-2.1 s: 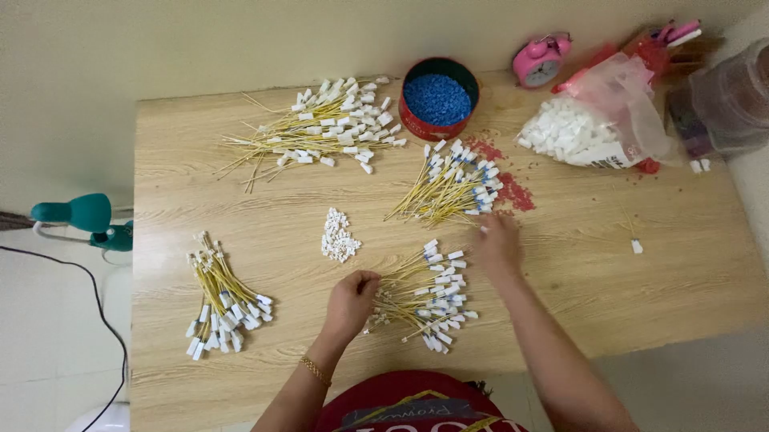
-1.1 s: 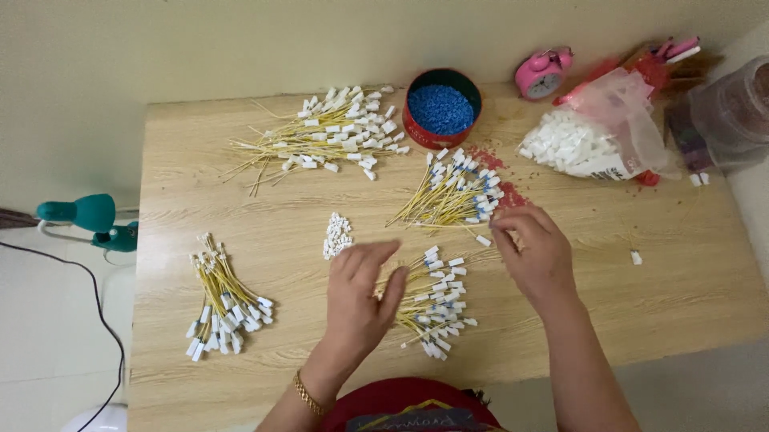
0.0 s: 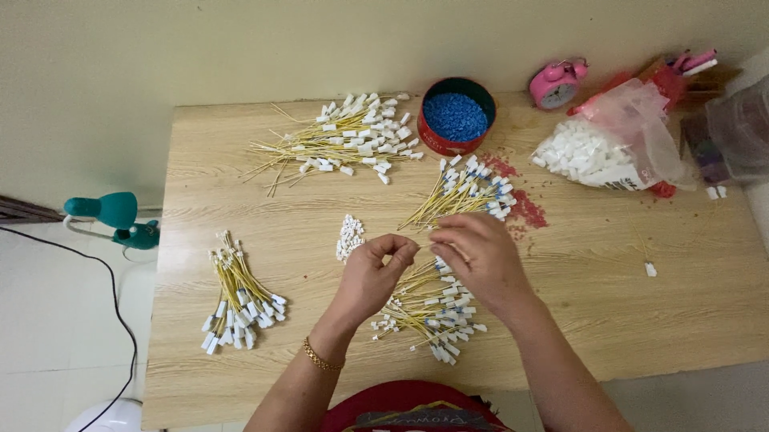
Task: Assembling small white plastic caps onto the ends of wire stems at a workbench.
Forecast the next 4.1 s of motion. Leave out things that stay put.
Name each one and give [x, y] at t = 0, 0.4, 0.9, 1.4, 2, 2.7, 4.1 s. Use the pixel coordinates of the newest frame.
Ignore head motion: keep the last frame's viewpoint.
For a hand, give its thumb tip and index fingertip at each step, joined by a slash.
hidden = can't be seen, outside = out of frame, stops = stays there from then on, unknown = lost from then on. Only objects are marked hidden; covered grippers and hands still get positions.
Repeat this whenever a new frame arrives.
yellow wire with white connector: [429, 246] [425, 244] [422, 245] [414, 250] [421, 257] stops
small white plastic cap: hidden hidden hidden hidden hidden [342, 257] [411, 260]
left hand: [414, 248]/[416, 252] [395, 240]/[409, 241] [404, 249]/[411, 246] [403, 250]/[407, 251] [335, 270]/[330, 265] [346, 262]/[342, 259] [401, 258]/[408, 254]
right hand: [433, 250]/[435, 238] [429, 245]/[433, 243] [427, 246]/[431, 247] [417, 256]/[419, 254] [421, 261]/[425, 264] stops

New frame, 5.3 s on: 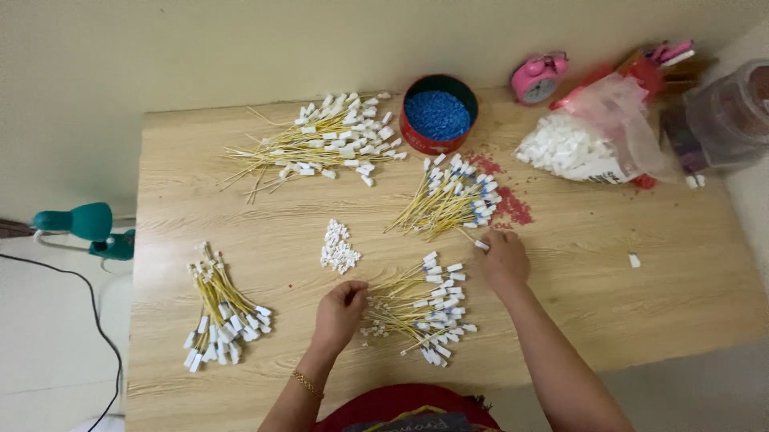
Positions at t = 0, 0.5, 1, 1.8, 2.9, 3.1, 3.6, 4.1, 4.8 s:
yellow wire with white connector: [464, 233] [478, 218] [456, 229] [444, 249] [406, 261] [397, 265] [396, 271] [418, 263] [412, 256]
left hand: [364, 290]/[366, 286] [376, 286]/[374, 276] [413, 269]/[410, 250] [399, 270]/[405, 274] [387, 268]/[396, 265] [382, 268]/[391, 268] [380, 276]/[384, 274] [330, 287]/[327, 282] [345, 257]/[339, 254]
right hand: [476, 247]/[485, 239] [486, 226]/[488, 220] [479, 227]/[482, 226] [495, 226]/[487, 225] [408, 269]/[408, 268] [398, 273]/[402, 268] [398, 274]/[401, 274] [418, 270]/[424, 275] [412, 258]/[417, 266]

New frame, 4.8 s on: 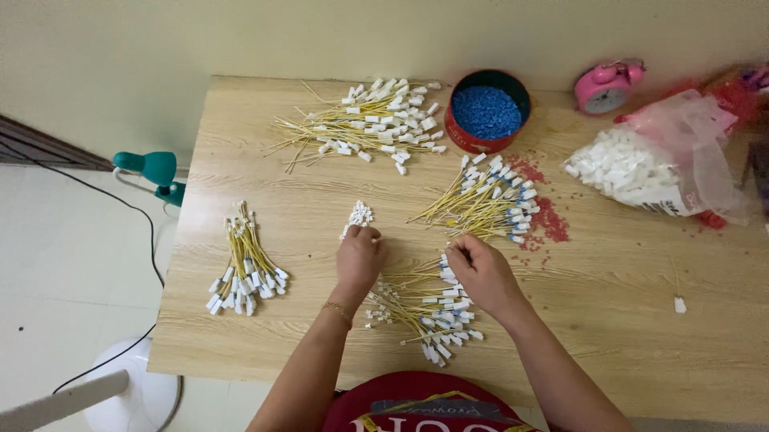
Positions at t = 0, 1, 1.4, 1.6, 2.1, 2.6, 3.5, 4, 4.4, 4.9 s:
yellow wire with white connector: [448, 250] [450, 253] [447, 255] [446, 255] [442, 259] [436, 260] [424, 265] hidden hidden hidden
yellow wire with white connector: hidden hidden hidden hidden hidden hidden [495, 205] [490, 208] [487, 226] [483, 239]
left hand: [380, 241]/[375, 236] [426, 257]/[432, 249] [425, 259]/[431, 251] [425, 258]/[432, 253] [424, 260]/[430, 256] [421, 260]/[426, 256] [387, 286]/[387, 280] [406, 274]/[407, 265] [470, 234]/[470, 205] [427, 245]/[430, 250]
right hand: [448, 252]/[452, 261] [450, 258]/[454, 266] [449, 262]/[455, 263] [448, 263]/[454, 265] [441, 260]/[446, 267] [437, 262]/[440, 269] [531, 202]/[532, 195] [522, 210]/[520, 195] [518, 232]/[512, 219] [527, 246]/[521, 231]

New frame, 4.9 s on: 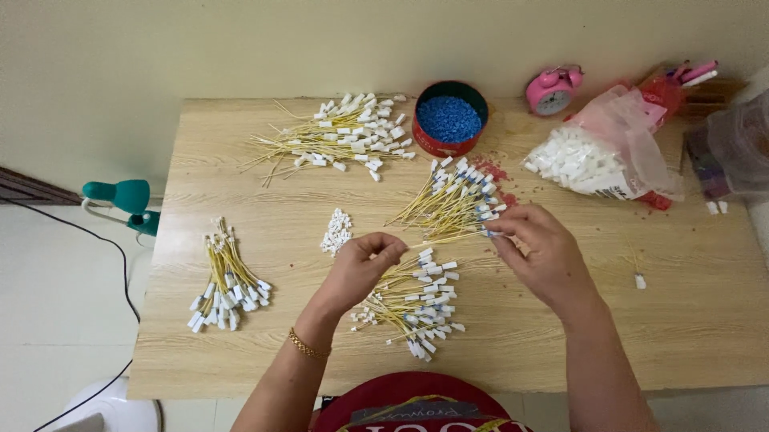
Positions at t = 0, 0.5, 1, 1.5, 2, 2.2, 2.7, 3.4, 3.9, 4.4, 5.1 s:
yellow wire with white connector: [452, 239] [428, 247] [423, 250] [422, 254] [423, 277] [421, 268] [420, 256] [423, 255] [423, 260] [422, 263] [406, 272]
small white plastic cap: hidden hidden hidden hidden hidden hidden hidden [410, 261] [412, 263] [415, 266] [382, 280]
left hand: [401, 248]/[405, 253] [408, 243]/[421, 246] [407, 251]/[414, 248] [410, 258]/[415, 253] [372, 277]/[372, 273] [350, 262]/[349, 255] [358, 249]/[352, 249] [399, 263]/[408, 260] [400, 262]/[412, 258] [402, 264]/[413, 259] [391, 271]/[397, 267]
right hand: [491, 242]/[485, 229] [429, 254]/[430, 250] [426, 255]/[428, 253] [425, 257]/[426, 258] [422, 284]/[426, 289] [420, 276]/[426, 284] [415, 264]/[421, 274] [426, 263]/[430, 271] [425, 263]/[431, 270] [423, 269]/[430, 270] [411, 270]/[415, 274]

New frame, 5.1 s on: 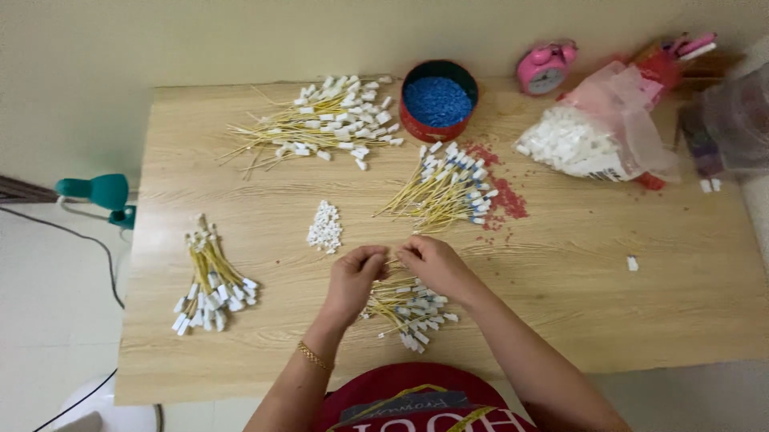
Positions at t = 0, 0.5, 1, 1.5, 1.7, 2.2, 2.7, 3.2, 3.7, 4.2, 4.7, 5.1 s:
yellow wire with white connector: hidden [447, 221] [450, 215] [450, 227] [437, 233] [407, 239] [408, 236] [404, 240] [399, 246] [411, 252] [405, 247] [399, 248]
small white plastic cap: [371, 265] [352, 275] hidden hidden hidden hidden hidden hidden hidden hidden hidden hidden
left hand: [380, 256]/[387, 251] [363, 277]/[355, 267] [408, 242]/[402, 219] [399, 240]/[401, 241] [394, 242]/[397, 247] [373, 231]/[394, 237] [391, 240]/[397, 238] [390, 240]/[393, 239] [387, 246]/[393, 248] [332, 256]/[325, 251] [336, 252]/[332, 254] [377, 251]/[379, 248]
right hand: [400, 253]/[405, 257] [473, 226]/[480, 218] [477, 220]/[479, 211] [483, 233]/[486, 218] [452, 234]/[455, 201] [411, 238]/[416, 241] [413, 236]/[416, 241] [404, 245]/[403, 244] [402, 248]/[405, 252] [411, 257]/[415, 264] [404, 253]/[408, 260] [402, 250]/[406, 258]

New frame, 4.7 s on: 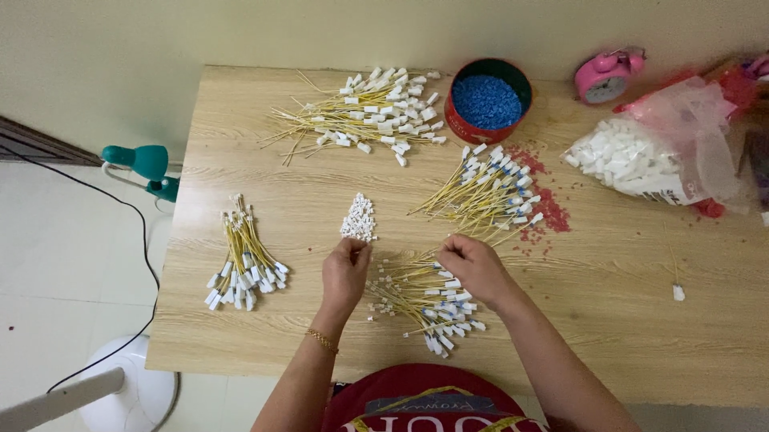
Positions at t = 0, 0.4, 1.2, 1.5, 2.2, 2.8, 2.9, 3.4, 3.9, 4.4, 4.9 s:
yellow wire with white connector: [441, 250] [437, 250] [438, 254] [440, 254] [438, 257] [422, 259] [420, 258] hidden hidden hidden hidden
yellow wire with white connector: [509, 235] [509, 235] [509, 235] [509, 235] [509, 235] [509, 235] [509, 235] [505, 235] [527, 243] [518, 276] [459, 275]
small white plastic cap: hidden [421, 249] [430, 254] [431, 255] [433, 260] hidden hidden hidden hidden hidden hidden
left hand: [368, 248]/[365, 248] [415, 252]/[416, 249] [421, 256]/[426, 252] [422, 258]/[426, 253] [425, 261]/[430, 258] [403, 267]/[405, 267] [394, 274]/[396, 272] [396, 274]/[396, 266] [449, 258]/[445, 238] [434, 255]/[439, 257] [429, 249]/[433, 254]
right hand: [439, 256]/[443, 263] [440, 253]/[443, 262] [444, 256]/[447, 263] [444, 259]/[448, 264] [441, 260]/[445, 266] [453, 248]/[453, 254] [499, 228]/[500, 229] [531, 232]/[526, 220] [536, 242]/[534, 234] [504, 242]/[500, 233] [438, 249]/[440, 243]

